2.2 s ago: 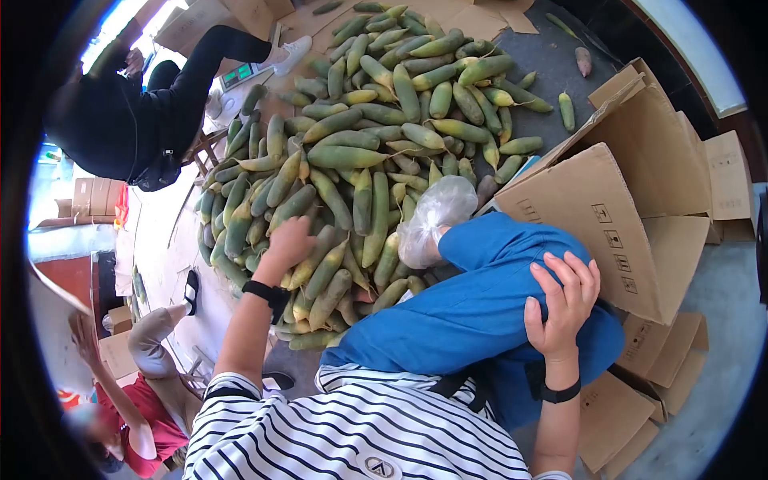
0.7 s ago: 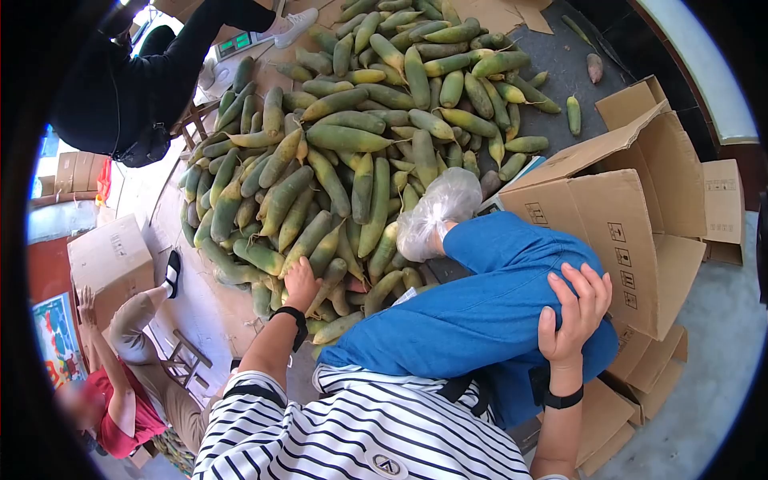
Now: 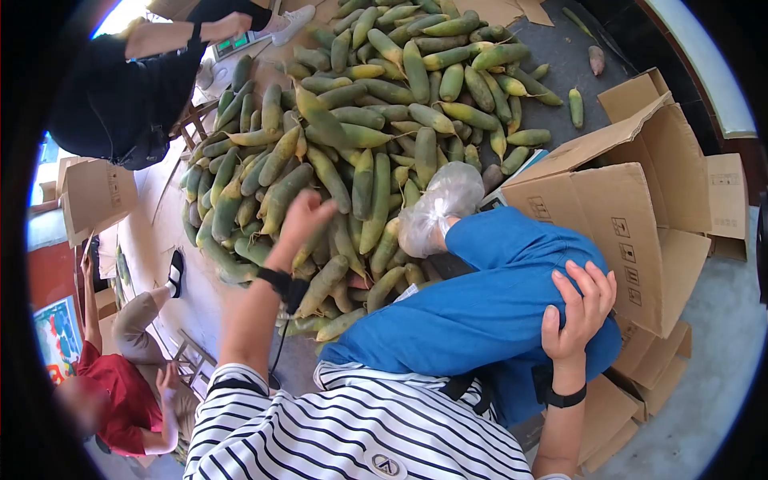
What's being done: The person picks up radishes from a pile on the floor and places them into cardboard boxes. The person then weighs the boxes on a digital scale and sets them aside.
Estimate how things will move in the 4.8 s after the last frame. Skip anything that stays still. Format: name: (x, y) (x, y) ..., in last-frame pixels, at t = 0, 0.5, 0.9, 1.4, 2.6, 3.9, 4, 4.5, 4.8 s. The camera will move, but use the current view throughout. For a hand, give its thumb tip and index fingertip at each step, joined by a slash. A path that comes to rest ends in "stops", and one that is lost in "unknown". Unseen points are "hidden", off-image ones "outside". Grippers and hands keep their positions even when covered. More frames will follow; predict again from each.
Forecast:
green radish: (319, 115) (341, 84) (341, 84) hidden hidden hidden hidden hidden hidden
long green radish: (322, 286) (331, 275) (358, 166) (410, 122) stops
curved green radish: (384, 288) (384, 288) (384, 288) (384, 288) (377, 274) (379, 156) stops
green radish: hidden hidden hidden (351, 292) (351, 292) (349, 325) (349, 323) (330, 245) (319, 163)
left hand: (335, 207)/(318, 198) (339, 282)/(327, 260) (355, 130)/(349, 124) (375, 245)/(367, 235) (377, 264)/(379, 245) (339, 348)/(326, 336) (340, 348)/(330, 338) (305, 257)/(310, 255) (362, 269)/(349, 248)

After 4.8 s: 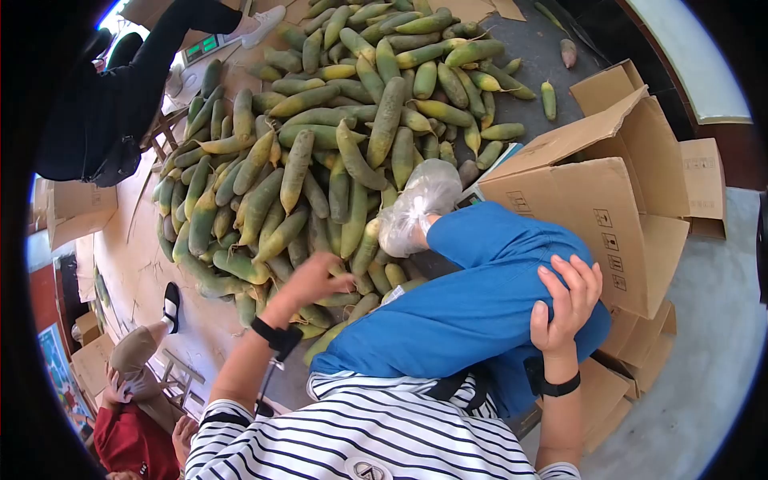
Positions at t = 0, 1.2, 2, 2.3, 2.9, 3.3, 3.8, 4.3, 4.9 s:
open cardboard box: hidden outside outside outside outside outside (531, 471) (610, 413) (653, 309)
left hand: (348, 275)/(331, 254) (545, 281)/(580, 245) (545, 285)/(585, 252) (545, 278)/(587, 254) (551, 222)/(563, 188) (553, 213)/(559, 180) (572, 252)/(581, 226) (564, 242)/(574, 219) (555, 232)/(569, 210)
right hand: (539, 300)/(543, 271) outside (606, 459)/(579, 469) (564, 437)/(563, 428) (510, 475)/(516, 478) outside (517, 463)/(508, 469) (585, 435)/(576, 436) (637, 304)/(638, 307)

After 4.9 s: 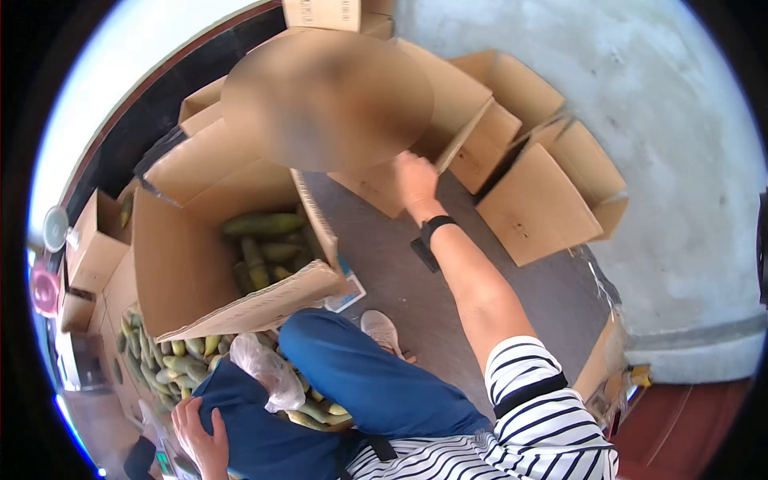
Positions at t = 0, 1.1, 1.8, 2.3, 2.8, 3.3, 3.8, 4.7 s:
cardboard box with radishes: (234, 246) (253, 251) (265, 227) (494, 304) (571, 419) hidden hidden hidden
open cardboard box: (414, 126) hidden hidden (389, 129) (389, 129) (389, 129) (379, 125) (367, 184)
left hand: (213, 417)/(198, 404) (153, 285)/(146, 306) (167, 283)/(164, 291) (416, 346)/(401, 341) (571, 416)/(560, 412) (302, 339)/(305, 344) (266, 321)/(269, 327) (175, 323)/(192, 330)
right hand: (395, 163)/(402, 159) (283, 178)/(311, 170) (326, 179)/(336, 183) (569, 343)/(571, 348) (629, 417)/(624, 423) (499, 248)/(501, 246) (394, 157)/(404, 144) (430, 185)/(454, 187)

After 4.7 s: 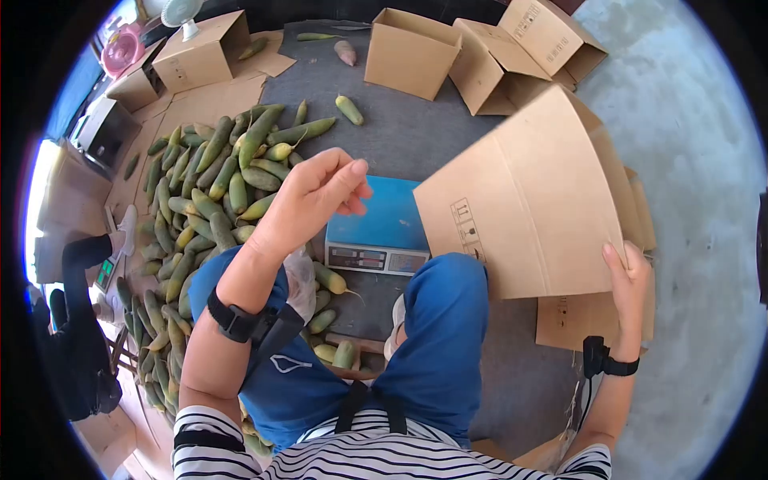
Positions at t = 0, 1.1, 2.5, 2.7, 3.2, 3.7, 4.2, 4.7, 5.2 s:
open cardboard box: (534, 204) (411, 153) (402, 162) stops
left hand: (365, 167)/(362, 188) (363, 203)/(341, 170) (288, 320)/(266, 284) (286, 309)/(269, 281) (291, 315)/(277, 289) (310, 342)/(296, 314) (323, 407)/(311, 384) (320, 424)/(306, 402) (281, 409)/(270, 387)
right hand: (609, 244)/(613, 256) (480, 307)/(497, 264) unknown

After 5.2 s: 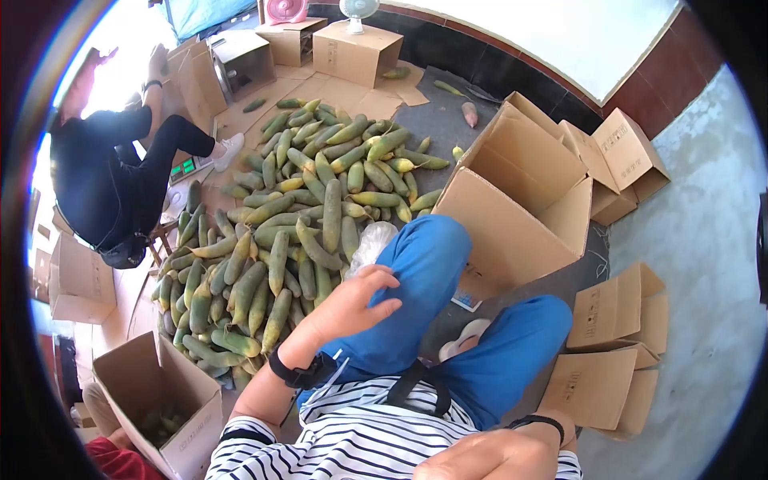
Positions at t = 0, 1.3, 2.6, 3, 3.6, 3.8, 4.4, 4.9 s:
open cardboard box: (514, 204) (514, 204) (514, 204) (514, 204) (509, 201) (506, 202) (499, 192) (512, 192)
long green radish: (323, 284) (324, 275) (335, 228) (484, 143) hidden hidden hidden hidden
green radish: hidden hidden (384, 261) (384, 261) (384, 261) (384, 261) (361, 297) (353, 261)
left hand: (396, 308)/(396, 288) (333, 291)/(324, 282) (322, 241)/(325, 248) (459, 152)/(451, 126) (504, 179)/(504, 174) (458, 148)/(459, 146) (343, 297)/(346, 287) (338, 292)/(327, 284)
right hand: outside (439, 247)/(443, 245) (451, 250)/(454, 248) (536, 220)/(543, 206) (528, 221)/(535, 218) (526, 227)/(534, 225) stops

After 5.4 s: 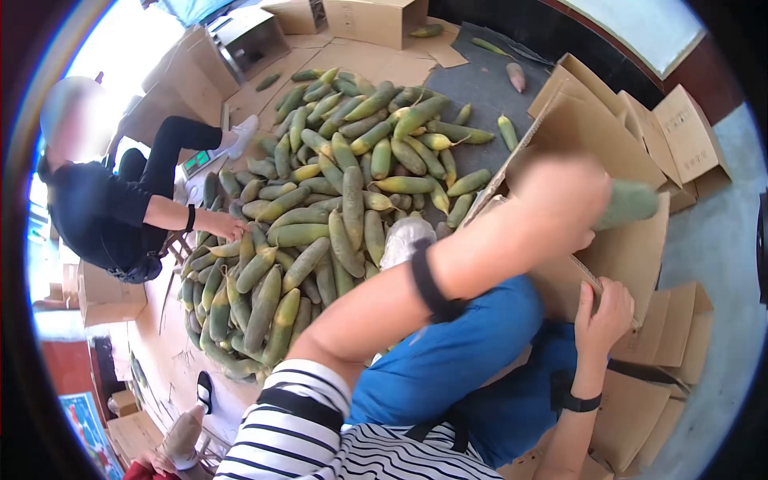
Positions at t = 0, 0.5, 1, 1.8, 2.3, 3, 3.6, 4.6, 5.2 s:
open cardboard box: (576, 210) (566, 213) (563, 216) (584, 226) (573, 219) (557, 221) (557, 221) (571, 211) (543, 215)
green radish: (263, 308) (263, 308) (267, 297) (610, 231) hidden hidden hidden hidden hidden
yellow-green radish: (282, 326) (282, 326) (282, 326) hidden hidden (285, 311) (310, 283) hidden hidden
left hand: (576, 232)/(583, 193) (492, 253)/(501, 227) (267, 331)/(248, 311) (564, 246)/(594, 201) (547, 257)/(563, 245) (289, 334)/(272, 319) (320, 310)/(300, 293) (474, 232)/(481, 203) (311, 284)/(295, 270)
right hand: (585, 282)/(599, 281) (586, 279)/(600, 278) (585, 279)/(597, 277) (584, 288)/(601, 290) (578, 292)/(594, 294) (589, 351)/(608, 303) unknown

